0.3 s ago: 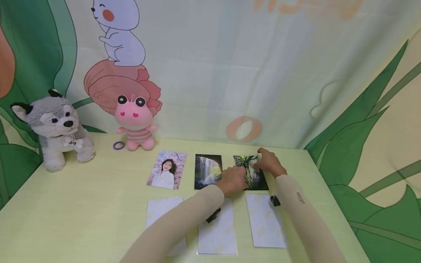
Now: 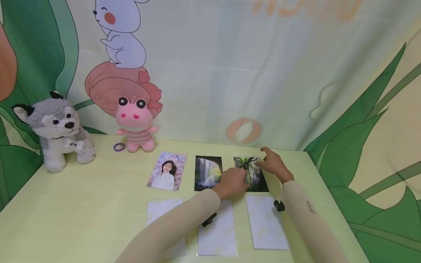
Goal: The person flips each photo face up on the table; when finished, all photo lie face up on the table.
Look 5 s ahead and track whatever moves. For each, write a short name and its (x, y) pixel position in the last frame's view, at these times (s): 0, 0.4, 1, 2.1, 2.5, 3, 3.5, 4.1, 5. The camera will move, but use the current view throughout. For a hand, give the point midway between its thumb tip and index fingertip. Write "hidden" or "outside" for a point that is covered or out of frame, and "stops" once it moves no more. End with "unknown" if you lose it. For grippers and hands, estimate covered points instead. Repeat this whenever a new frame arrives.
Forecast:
potted monstera photo: (267, 221) (267, 221) (267, 221) (267, 221) (268, 221) (271, 217) (270, 200) (271, 186) (262, 181)
left hand: (243, 180) (256, 197) (257, 226) (257, 227) (257, 226) (262, 223) (275, 209) (269, 189) (257, 174)
right hand: (254, 153) (260, 164) (265, 192) (266, 188) (265, 193) (270, 188) (273, 175) (272, 167) (269, 164)

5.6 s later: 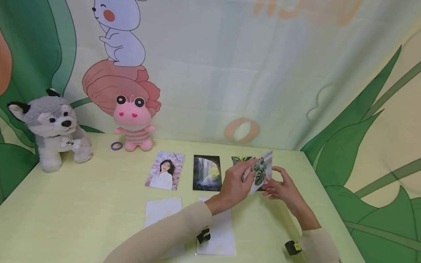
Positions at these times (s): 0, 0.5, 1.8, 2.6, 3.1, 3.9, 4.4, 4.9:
potted monstera photo: (259, 172) (258, 169) (262, 188) (262, 214) (262, 218) (263, 220) (259, 221) (259, 221)
left hand: (252, 163) (251, 159) (248, 187) (252, 220) (253, 229) (250, 234) (230, 219) (210, 229)
right hand: (264, 168) (264, 165) (271, 173) (265, 191) (264, 196) (261, 192) (243, 184) (224, 192)

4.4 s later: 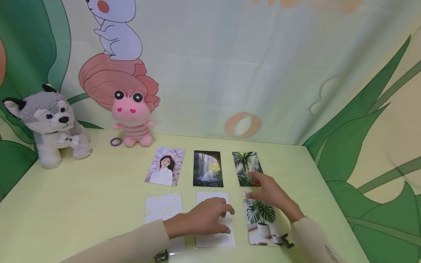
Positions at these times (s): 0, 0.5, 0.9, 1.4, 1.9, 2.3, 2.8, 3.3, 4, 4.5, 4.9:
aurora group photo: (214, 235) (214, 235) (214, 235) (214, 235) (215, 216) (216, 217) (214, 204) (217, 186) (212, 182) (210, 182) (214, 172)
left hand: (231, 216) (211, 225) (210, 229) (210, 229) (210, 229) (211, 227) (220, 213) (224, 195) (223, 182) (221, 176) (215, 166)
right hand: (244, 180) (225, 189) (222, 190) (221, 188) (221, 187) (222, 188) (225, 174) (234, 162) (228, 163) stops

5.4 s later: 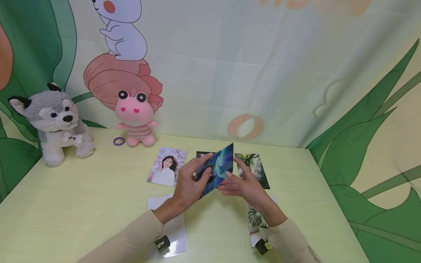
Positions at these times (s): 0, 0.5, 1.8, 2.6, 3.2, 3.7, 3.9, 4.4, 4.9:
aurora group photo: (216, 170) (213, 167) (222, 175) (218, 215) (217, 222) (218, 224) stops
left hand: (212, 159) (208, 155) (211, 178) (209, 220) (209, 229) (211, 231) (211, 230) (182, 212) (166, 226)
right hand: (228, 161) (227, 161) (237, 164) (225, 189) (223, 196) (224, 197) (222, 194) (196, 187) (180, 192)

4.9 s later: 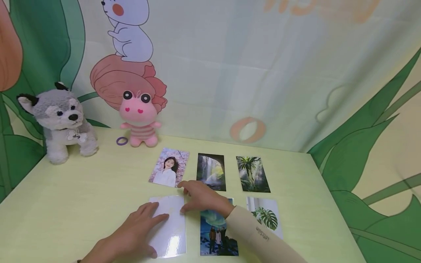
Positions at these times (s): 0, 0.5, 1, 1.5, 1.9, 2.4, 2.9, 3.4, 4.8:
red parrot photo: (168, 226) (168, 226) (168, 225) (168, 223) (170, 219) (173, 202) (175, 191) (177, 190) (175, 184)
left hand: (167, 227) (166, 228) (166, 227) (167, 223) (171, 218) (180, 211) (185, 203) (187, 200) (187, 193)
right hand: (181, 193) (178, 193) (177, 189) (176, 191) (177, 188) (182, 173) (185, 165) stops

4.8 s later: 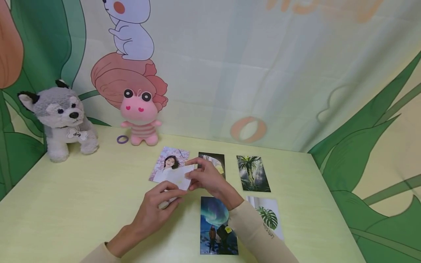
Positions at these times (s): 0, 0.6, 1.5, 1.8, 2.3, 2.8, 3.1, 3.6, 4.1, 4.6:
red parrot photo: (176, 183) (171, 180) (167, 176) (164, 173) (162, 167) (163, 167) (166, 168) (169, 172) (170, 177) (169, 181)
left hand: (187, 192) (180, 183) (164, 166) (160, 160) (156, 152) (157, 151) (159, 153) (158, 158) (160, 165) (163, 166)
right hand: (187, 167) (187, 161) (187, 160) (185, 160) (187, 158) (189, 158) (191, 159) (195, 160) (196, 161) (196, 163)

